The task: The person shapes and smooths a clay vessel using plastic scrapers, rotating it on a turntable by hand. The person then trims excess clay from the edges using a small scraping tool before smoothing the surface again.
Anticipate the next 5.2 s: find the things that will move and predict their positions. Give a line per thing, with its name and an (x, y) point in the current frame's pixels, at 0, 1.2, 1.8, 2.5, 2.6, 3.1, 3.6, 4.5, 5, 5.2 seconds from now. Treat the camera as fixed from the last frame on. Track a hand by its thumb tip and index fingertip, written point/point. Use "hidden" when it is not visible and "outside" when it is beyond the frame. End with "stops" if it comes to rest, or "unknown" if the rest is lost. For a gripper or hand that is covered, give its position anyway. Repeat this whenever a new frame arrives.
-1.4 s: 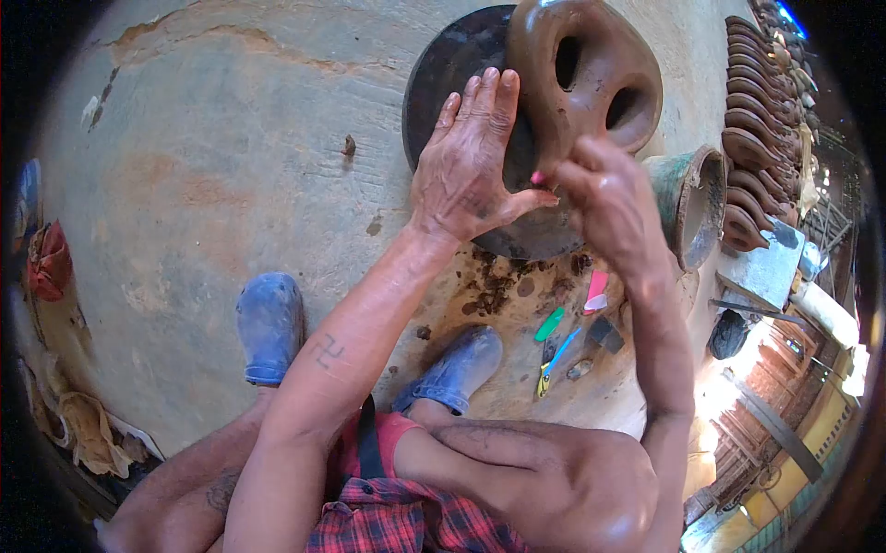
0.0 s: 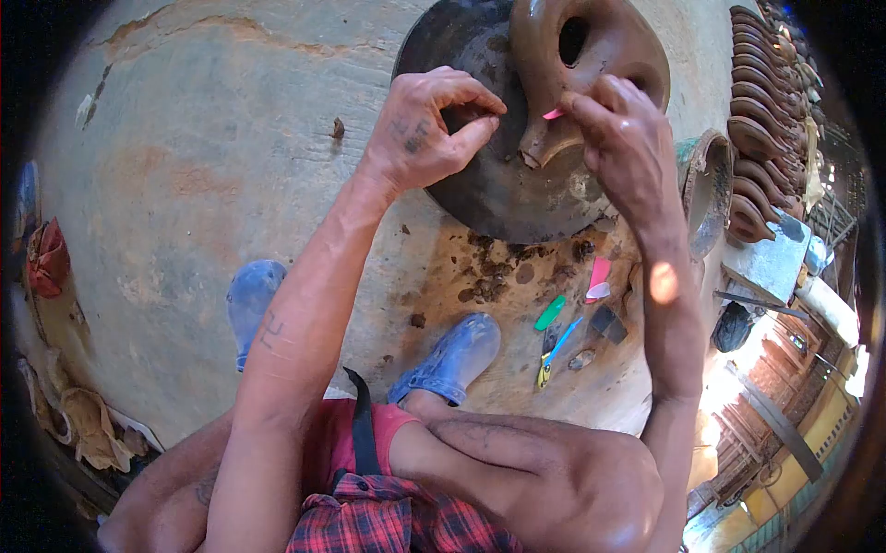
brown clay vessel with two holes: (590, 58) (570, 57) (566, 52) (566, 52) (566, 52) (581, 63) (585, 104) (587, 147) (527, 149) (507, 144)
round black turntable: (501, 122) (534, 116) (535, 116) (556, 113) (553, 110) (560, 115) (539, 116) (523, 139) (513, 113) (510, 105)
small red-pink plastic scraper: (554, 113) (552, 160) (606, 95) (654, 36) (640, 23) (600, 105) (605, 189) (559, 222) (493, 214) (476, 195)
left hand: (485, 122)/(494, 112) (519, 213)/(497, 207) (524, 221)/(505, 217) (511, 177)/(498, 180) (510, 173)/(497, 175) (493, 125)/(482, 129) outside (445, 166)/(382, 116) (428, 38)/outside (460, 9)/outside
right hand: (582, 126)/(559, 106) (572, 185)/(564, 161) (559, 199)/(558, 185) (660, 45)/(661, 28) (650, 45)/(646, 27) (629, 120)/(613, 100) (632, 197)/(612, 187) (580, 236)/(567, 220) (540, 226)/(499, 217) (534, 203)/(482, 196)

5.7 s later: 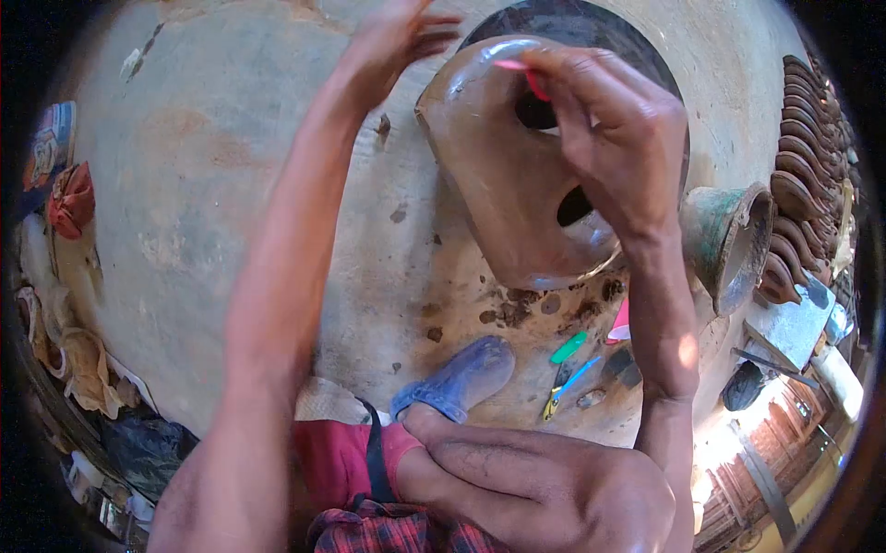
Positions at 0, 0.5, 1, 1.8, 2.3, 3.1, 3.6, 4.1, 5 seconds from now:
brown clay vessel with two holes: (526, 163) (525, 153) (530, 89) (546, 75) (537, 93) (594, 201) (604, 207) (589, 202) (554, 185)
round black turntable: (570, 111) (569, 102) (576, 156) (583, 148) (577, 141) (577, 128) (588, 141) (591, 146) (578, 141)
small red-pink plastic scraper: (526, 75) (521, 132) (591, 91) (625, 36) (614, 93) (611, 219) (640, 164) (651, 200) (670, 224)
left hand: outside (364, 52)/(418, 48) outside outside outside/(484, 0) (389, 121)/(420, 98) (467, 113)/(438, 69) (469, 76)/(444, 40) (490, 24)/outside
right hand: (551, 90)/(526, 59) (576, 134)/(530, 115) (630, 98)/(598, 92) (646, 52)/(626, 33) (632, 103)/(621, 84) (629, 234)/(621, 220) (656, 193)/(650, 167) (656, 238)/(647, 215) (671, 253)/(672, 233)

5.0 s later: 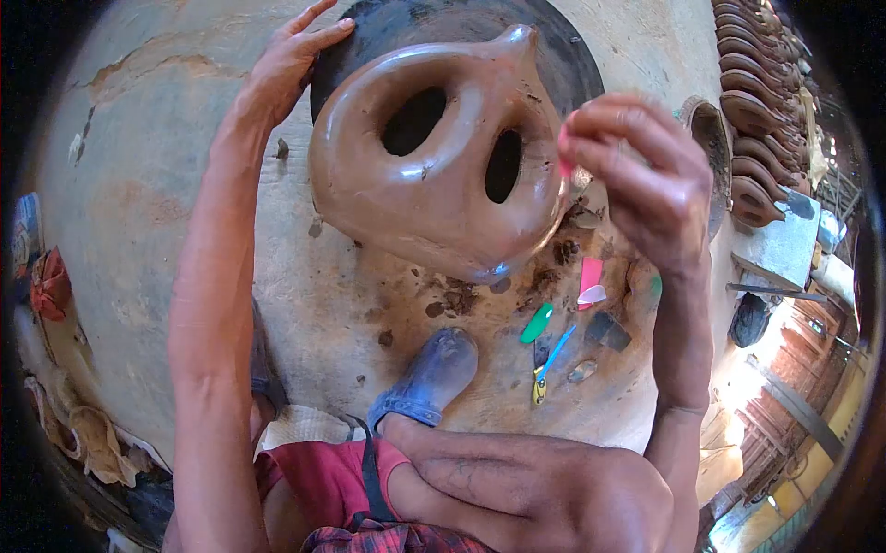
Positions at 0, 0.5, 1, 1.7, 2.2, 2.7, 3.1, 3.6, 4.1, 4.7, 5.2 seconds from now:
brown clay vessel with two holes: (446, 155) (456, 161) (484, 161) (498, 162) stops
small red-pink plastic scraper: (565, 149) (538, 128) (571, 127) (619, 129) (564, 96) (529, 120) (519, 89) (577, 156) (519, 162) (662, 210) (525, 368)
left hand: (345, 25)/(338, 5) (336, 43)/(321, 21) (328, 94)/(304, 64) (331, 120)/(304, 89) (332, 136)/(311, 106) (335, 137)/(311, 107) (333, 136)/(310, 104) (330, 114)/(305, 86) (329, 115)/(304, 87) (325, 96)/(308, 66) (325, 49)/(319, 24)
right hand: (581, 183)/(567, 157) (561, 159)/(541, 133) (574, 200)/(579, 194) (619, 117)/(615, 112) (573, 97)/(575, 87) (559, 128)/(534, 108) (552, 113)/(531, 90) (597, 166)/(577, 152) (558, 182)/(529, 161) (663, 214)/(659, 195) (580, 319)/(583, 319)

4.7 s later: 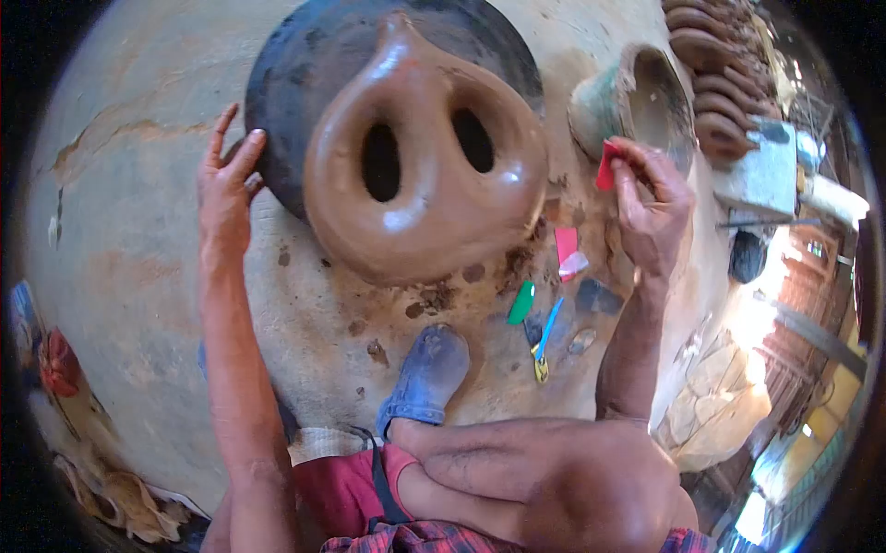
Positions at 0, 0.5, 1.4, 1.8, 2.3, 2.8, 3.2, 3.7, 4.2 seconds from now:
brown clay vessel with two holes: (424, 159) (424, 159) (395, 155) (381, 150) (377, 139) (394, 141) (401, 150) (421, 157) (437, 145)
round black turntable: (393, 118) (388, 108) (393, 93) (390, 93) (388, 100) (398, 101) (395, 102) (393, 112) (397, 110)
small red-pink plastic scraper: (606, 165) (515, 351) stops
small white plastic scraper: (573, 263) (582, 267) (541, 54) (434, 64) (443, 51) (502, 160) (478, 76) (517, 235) (551, 181)
left hand: (259, 135)/(241, 108) (251, 90)/(243, 66) (272, 60)/(267, 59) (292, 33)/(292, 35) (291, 28)/(294, 36) (276, 47)/(276, 49) (273, 52)/(271, 51) (258, 83)/(247, 87) (263, 112)/(251, 114)
right hand: (615, 168)/(604, 149) (563, 291)/(567, 289) (548, 78)/(541, 52) (479, 77)/(446, 58) (473, 79)/(434, 63) (527, 197)/(499, 160) (505, 106)/(474, 74) (534, 269)/(512, 225) (555, 222)/(547, 182)

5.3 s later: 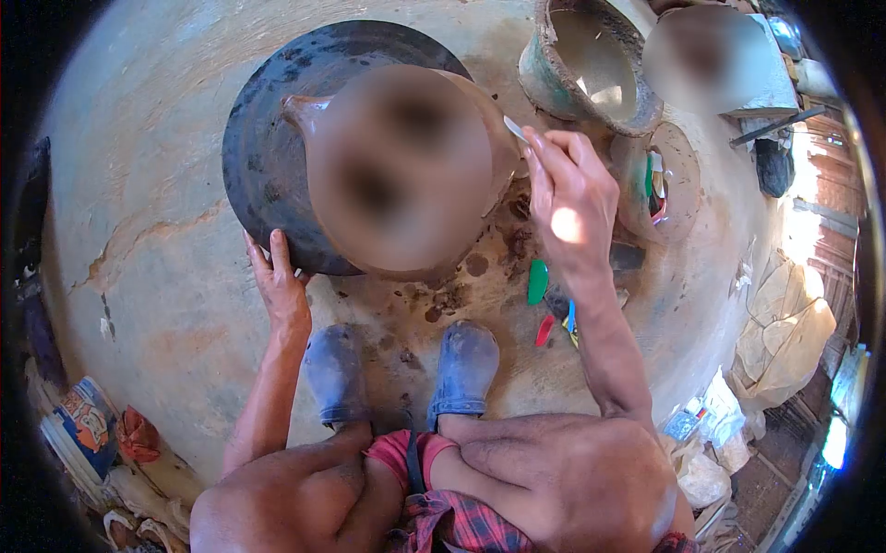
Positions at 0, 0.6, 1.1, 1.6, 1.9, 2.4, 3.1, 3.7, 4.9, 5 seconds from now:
small white plastic scraper: (515, 130) (498, 183) (487, 184) (447, 293) (541, 160) (473, 262) (470, 263) (494, 245) (519, 239) (551, 173)
right hand: (527, 160)/(524, 138) (511, 212)/(509, 194) (503, 214)/(494, 192) (475, 296)/(468, 280) (546, 171)/(549, 158) (487, 269)/(480, 265) (481, 278)/(475, 264) (486, 268)/(496, 258) (517, 258)/(523, 244) (545, 195)/(551, 180)

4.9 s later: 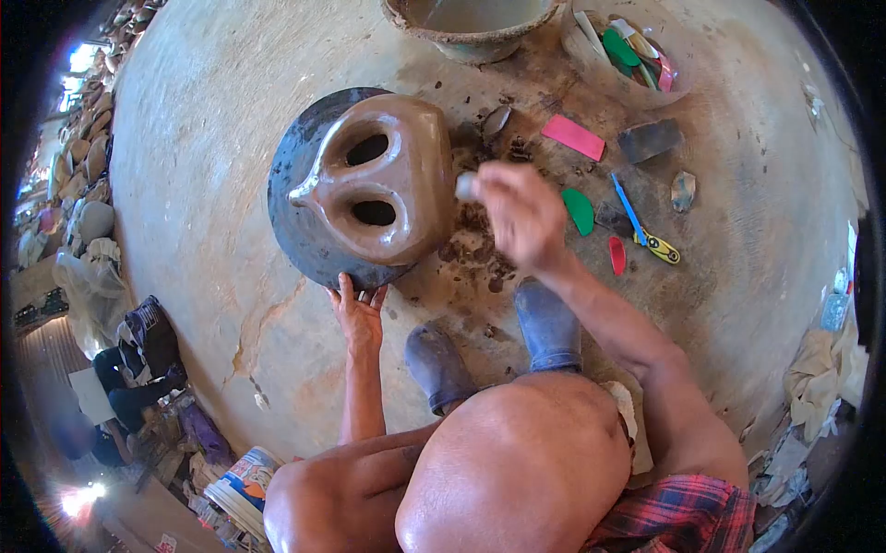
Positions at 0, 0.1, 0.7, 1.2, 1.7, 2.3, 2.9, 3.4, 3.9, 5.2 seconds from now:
brown clay vessel with two holes: (378, 180) (378, 180) (378, 180) (378, 180) (372, 149) (371, 146) (356, 140) (341, 140) (312, 154) (303, 160)
small white plastic scraper: (467, 187) (464, 118) (477, 208) (455, 178) (456, 143) (447, 118) (440, 129) (404, 113) (352, 164) (335, 195)
left hand: (340, 273)/(325, 272) (340, 274)/(325, 274) (339, 275)/(327, 271) (348, 276)/(343, 270) (391, 259)/(411, 257) (402, 251)/(424, 255) (399, 250)/(424, 254) (354, 272)/(365, 267) (409, 256)/(422, 251) (362, 276)/(368, 269)
right hand: (480, 202)/(470, 188) (477, 137)/(468, 123) (489, 220)/(476, 213) (477, 182)/(466, 169) (471, 157)/(467, 145) (466, 136)/(461, 121) (449, 137)/(444, 122) (420, 124)/(407, 108) (367, 182)/(355, 166) (358, 195)/(334, 190)

